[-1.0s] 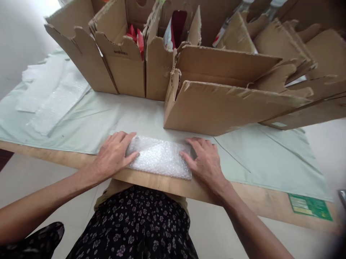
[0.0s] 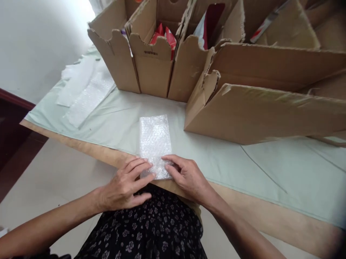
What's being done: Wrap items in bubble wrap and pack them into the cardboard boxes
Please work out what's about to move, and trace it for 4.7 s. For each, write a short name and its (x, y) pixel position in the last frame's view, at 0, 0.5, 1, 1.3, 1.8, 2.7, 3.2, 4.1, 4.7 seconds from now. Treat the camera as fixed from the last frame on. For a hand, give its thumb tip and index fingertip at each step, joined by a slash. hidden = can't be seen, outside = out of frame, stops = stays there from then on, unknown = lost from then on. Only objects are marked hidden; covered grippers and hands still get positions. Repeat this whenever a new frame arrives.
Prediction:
square bubble wrap sheet: (156, 146) (157, 147) (157, 140) (157, 138) (159, 137) (152, 147) (189, 174) outside (229, 92)
cardboard box with clear cracker packet: (265, 101) (265, 101) (265, 101) (265, 101) (265, 101) (265, 101) (265, 101) (283, 113) (280, 114)
left hand: (148, 187)/(155, 175) (147, 172)/(157, 163) (147, 156)/(150, 143) (148, 160)/(155, 155) (148, 152)/(153, 142) (162, 158)/(166, 144) (191, 196)/(190, 173) (215, 119)/(250, 117) (222, 122)/(269, 98)
right hand: (167, 165)/(158, 159) (169, 159)/(164, 158) (162, 152)/(158, 144) (163, 151)/(161, 146) (162, 150)/(155, 147) (164, 159)/(159, 155) (204, 176)/(196, 169) unknown

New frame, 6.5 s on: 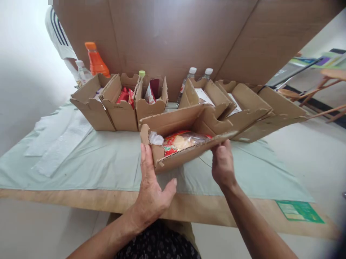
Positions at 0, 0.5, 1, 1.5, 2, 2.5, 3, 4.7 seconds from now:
square bubble wrap sheet: (156, 139) (155, 142) (160, 145) (172, 145) hidden hidden hidden hidden
cardboard box with clear cracker packet: (184, 140) (168, 134) (169, 132) (177, 129) (179, 105) stops
cardboard box with maroon and white bag: (151, 97) (151, 97) (151, 97) (151, 97) (151, 97) (151, 97) (147, 110) (185, 129)
left hand: (172, 180)/(146, 146) (180, 189)/(162, 159) (189, 193)/(173, 164) (200, 193)/(190, 163) (198, 141)/(184, 120) (154, 182)/(160, 167) (131, 169)/(130, 158) (155, 152)/(152, 149)

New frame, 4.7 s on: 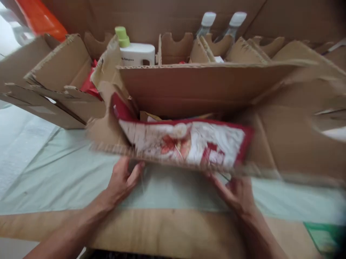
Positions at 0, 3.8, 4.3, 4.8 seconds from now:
cardboard box with maroon and white bag: (187, 122) (206, 138) stops
long bubble wrap strip: (10, 159) (10, 159) (15, 141) outside
left hand: (142, 159)/(140, 152) (144, 214)/(142, 181) (12, 162)/(21, 160) outside
right hand: (204, 167)/(204, 158) (209, 187)/(211, 177) unknown

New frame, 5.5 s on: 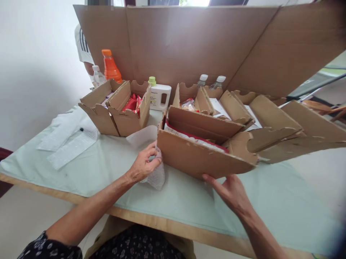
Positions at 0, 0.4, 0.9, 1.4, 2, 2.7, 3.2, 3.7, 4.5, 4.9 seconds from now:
long bubble wrap strip: (149, 155) (140, 176) (161, 208) (163, 178) (164, 179) (155, 194) (145, 197) (127, 199) (140, 170) (139, 168)
left hand: (162, 158)/(158, 162) (144, 191)/(144, 190) (124, 183)/(122, 185) (150, 191)/(157, 170) (122, 171)/(122, 156) (138, 145)/(143, 141) (134, 191)/(144, 183) (121, 197)/(136, 187) (126, 186)/(128, 172) (130, 182)/(134, 176)

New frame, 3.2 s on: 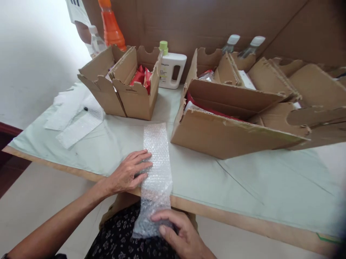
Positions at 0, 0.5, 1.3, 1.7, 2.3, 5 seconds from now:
long bubble wrap strip: (156, 180) (140, 182) (151, 153) (150, 152) (151, 155) (222, 111)
left hand: (145, 173)/(153, 166) (132, 178)/(147, 170) (136, 168)/(137, 154) (140, 164)/(144, 158) (143, 161)/(145, 154) (197, 127)/(178, 94)
right hand: (159, 229)/(149, 219) outside/(129, 221) (155, 183)/(149, 174) (160, 169)/(156, 161) (157, 171)/(156, 163) (336, 148)/outside

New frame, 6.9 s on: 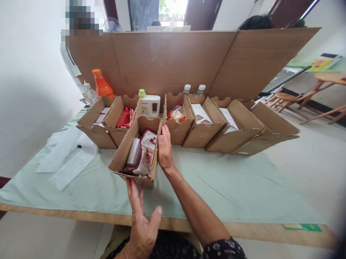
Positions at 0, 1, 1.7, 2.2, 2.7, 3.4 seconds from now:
cardboard box with maroon and white bag: (139, 151) (154, 120) (149, 118) stops
long bubble wrap strip: (134, 153) (147, 117) stops
cardboard box with red snack bags: (123, 120) (123, 120) (118, 131) (157, 183) (182, 146) (185, 146)
bubble wrap strip: (73, 168) (73, 168) (73, 168) (73, 168) (73, 168) (99, 164)
left hand: (155, 201)/(131, 179) (164, 149)/(150, 136) (111, 184)/(104, 172) (127, 195)/(121, 176) (143, 162)/(137, 148) (109, 174)/(112, 172)
right hand: (162, 135)/(161, 123) (173, 144)/(167, 143) (127, 148)/(125, 151) (200, 195)/(201, 166) (197, 169)/(201, 162) (194, 191)/(192, 184)

